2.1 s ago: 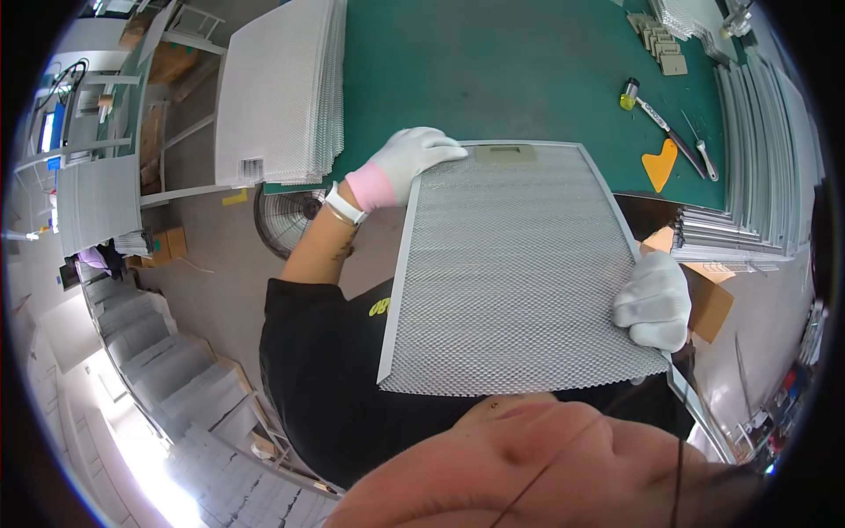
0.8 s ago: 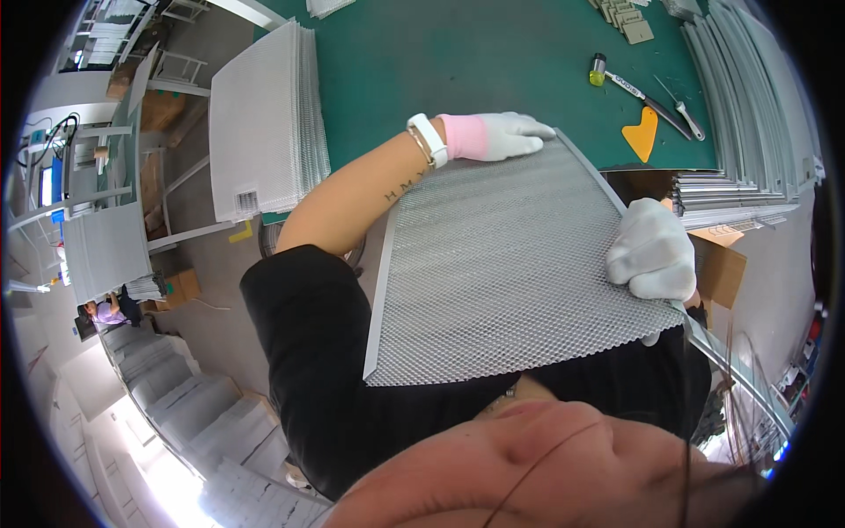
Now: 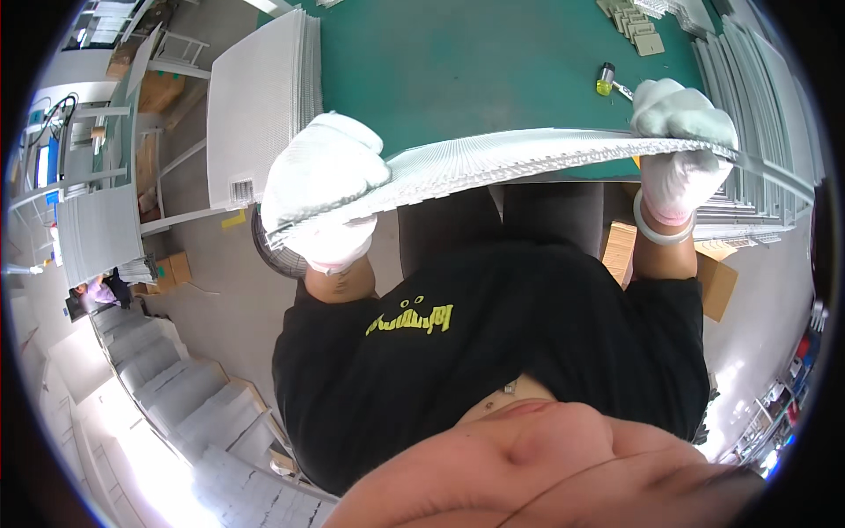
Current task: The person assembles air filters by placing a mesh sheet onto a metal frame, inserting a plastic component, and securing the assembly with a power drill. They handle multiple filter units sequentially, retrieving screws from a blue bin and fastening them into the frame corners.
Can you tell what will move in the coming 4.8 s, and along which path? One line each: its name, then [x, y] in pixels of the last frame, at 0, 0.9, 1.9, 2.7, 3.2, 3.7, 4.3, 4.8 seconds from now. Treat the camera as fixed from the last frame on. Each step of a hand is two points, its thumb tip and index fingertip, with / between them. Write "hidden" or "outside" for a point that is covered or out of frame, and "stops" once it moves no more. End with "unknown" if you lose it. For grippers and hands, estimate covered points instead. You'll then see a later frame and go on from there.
metal-framed mesh filter: [502, 158] [473, 83] [487, 238] [491, 221] [431, 131] [450, 101] [440, 97] [423, 89]
left hand: [367, 217]/[351, 177] [354, 75]/[330, 54] [389, 311]/[418, 283] [427, 135]/[433, 129] [383, 156]/[345, 110] [361, 86]/[344, 70] [361, 97]/[346, 79] [318, 60]/[242, 54]
right hand: [698, 159]/[664, 120] [663, 48]/outside [599, 324]/[535, 336] [621, 323]/[555, 315] [617, 121]/[550, 86] [597, 62]/[506, 27] [587, 57]/[485, 19] [584, 34]/outside

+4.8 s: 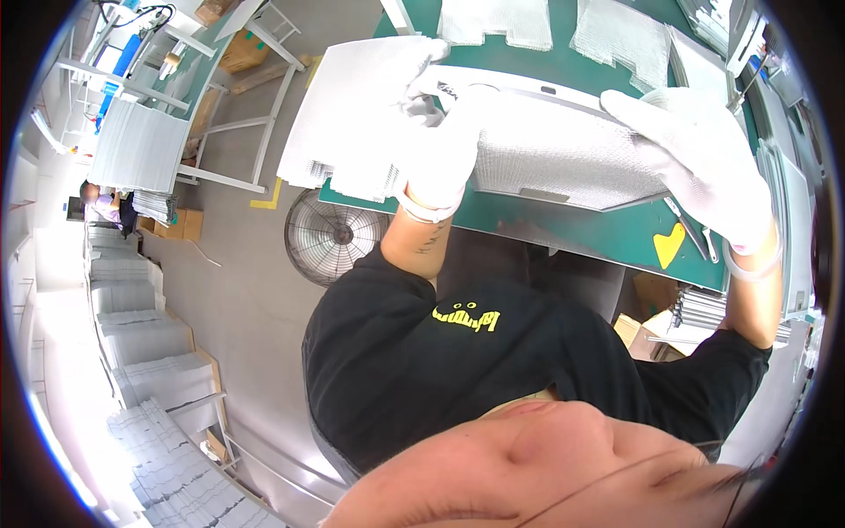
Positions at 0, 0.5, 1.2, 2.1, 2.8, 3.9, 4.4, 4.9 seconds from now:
metal-framed mesh filter: [552, 145] [550, 141] [549, 148] [553, 133] [575, 126] [576, 105] [572, 97] [576, 98]
small yellow-headed mallet: [681, 220] [681, 220] [681, 220] [680, 199] [730, 222] [694, 209] stops
left hand: [475, 91]/[419, 53] [470, 85]/[439, 56] [458, 92]/[454, 74] [636, 184]/[676, 165] [673, 167]/[688, 123] [665, 177]/[666, 166] [671, 173]/[666, 166] [668, 182]/[666, 167]
right hand: [659, 142]/[618, 101] [657, 134]/[618, 93] [649, 143]/[608, 103] [687, 216]/[689, 205] [742, 277]/[745, 235] [764, 108]/[769, 74] unknown

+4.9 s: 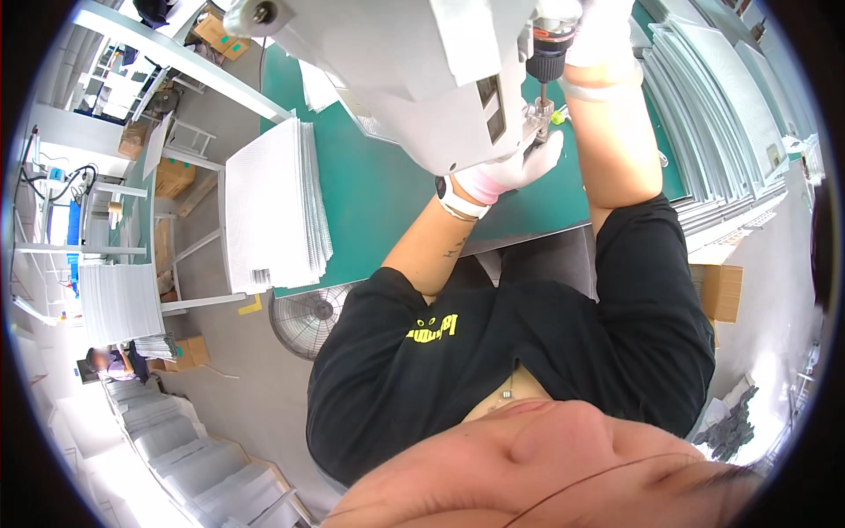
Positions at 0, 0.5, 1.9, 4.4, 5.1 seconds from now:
metal-framed mesh filter: [415, 120] [418, 120] [419, 144] [429, 149] [513, 167]
orange power drill with grey screw feeder: [495, 59] [535, 35] [582, 59] [589, 80] [623, 106]
left hand: [551, 138]/[541, 124] [530, 144]/[538, 112] [498, 158]/[523, 130] [512, 154]/[517, 141] [590, 104]/outside

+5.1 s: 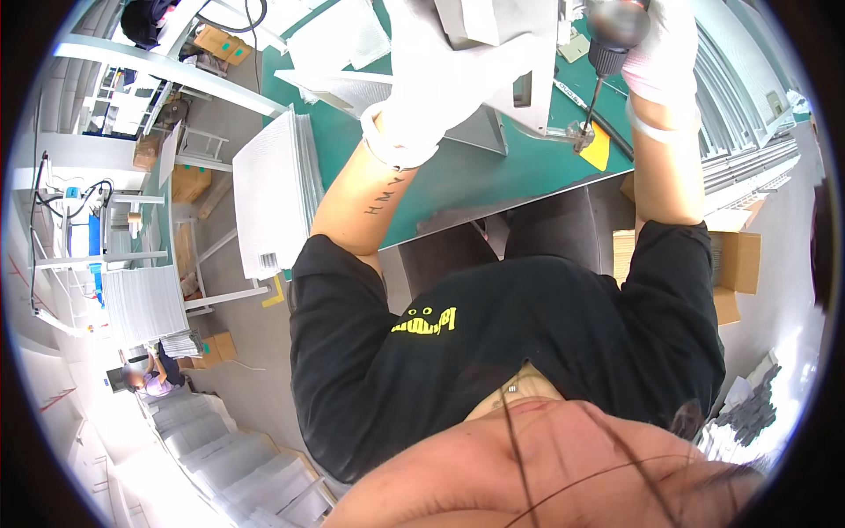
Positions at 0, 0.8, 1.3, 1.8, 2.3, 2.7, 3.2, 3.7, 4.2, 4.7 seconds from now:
orange power drill with grey screw feeder: [561, 40] [521, 45] [529, 43] [496, 46] [528, 45] [490, 55] [517, 56] [525, 58] [513, 54] [579, 111]
left hand: [531, 46]/outside outside [464, 7]/outside outside [452, 9]/outside outside [462, 1]/outside [455, 40]/outside [446, 59]/outside [553, 226]/[574, 149]

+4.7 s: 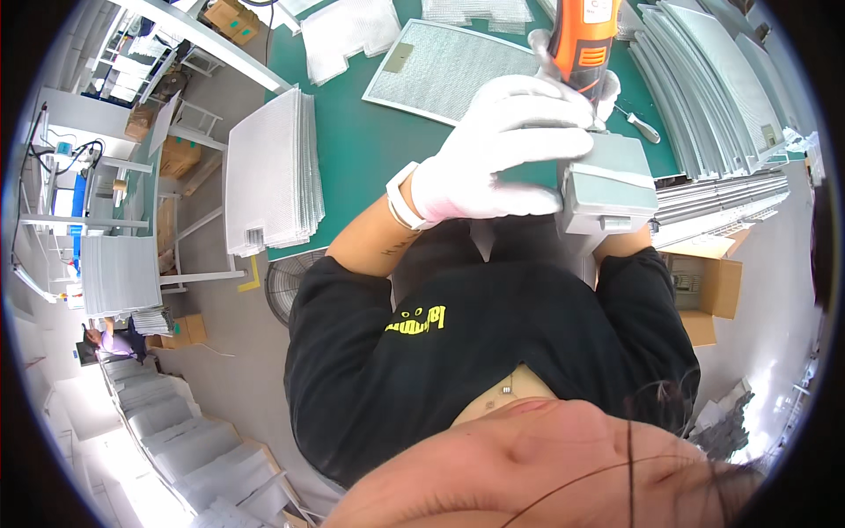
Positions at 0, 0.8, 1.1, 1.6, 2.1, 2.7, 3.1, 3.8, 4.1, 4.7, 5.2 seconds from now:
orange power drill with grey screw feeder: [591, 112] [601, 118] [607, 116] [576, 226] [583, 178] [573, 129] [578, 128] [582, 117] [584, 120] [573, 129] [581, 143]
left hand: [557, 216]/[586, 144] [571, 191]/[580, 171] [563, 180]/[579, 170] [643, 147]/[685, 137] [688, 85]/[721, 69] [543, 168]/[573, 164] [558, 164]/[561, 162] [595, 175]/[576, 164] [592, 178]/[574, 168] [587, 175]/[569, 165] [580, 189]/[580, 170]
right hand: [610, 48]/[565, 72] [620, 96]/[522, 48] [626, 93]/[536, 53] [590, 92]/[518, 69] [571, 79]/[503, 66] [610, 106]/[511, 75] [582, 105]/[540, 85] [594, 229]/[585, 203] [580, 222]/[589, 205] [626, 238]/[630, 201] [587, 227]/[575, 206]

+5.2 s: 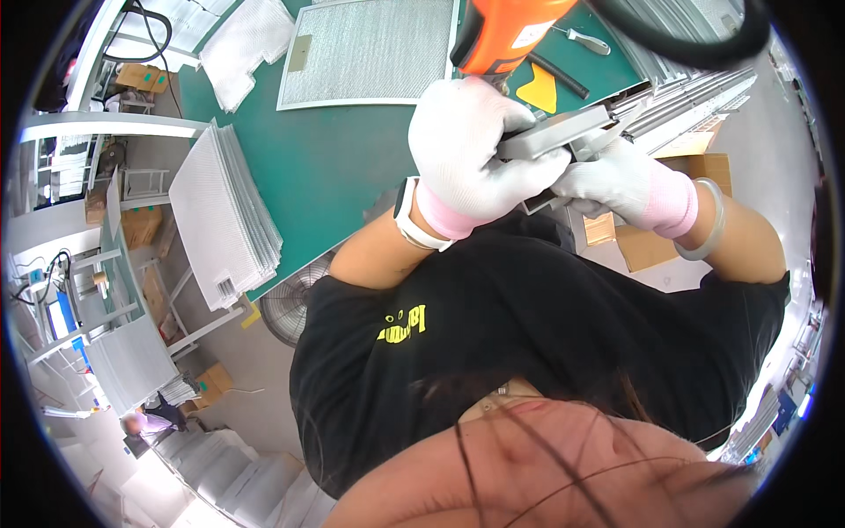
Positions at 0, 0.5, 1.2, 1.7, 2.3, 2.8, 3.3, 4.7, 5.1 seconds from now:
orange power drill with grey screw feeder: [518, 86] [495, 78] [476, 71] [472, 65] outside outside hidden hidden hidden
left hand: [532, 143]/[524, 121] [516, 134]/[522, 87] [502, 112]/[484, 62] [486, 133]/[479, 75] [371, 54]/outside unknown
right hand: [552, 184]/[532, 158] [533, 141]/[531, 126] [518, 131]/[523, 115] [526, 133]/[510, 134] [643, 85]/[623, 13] unknown

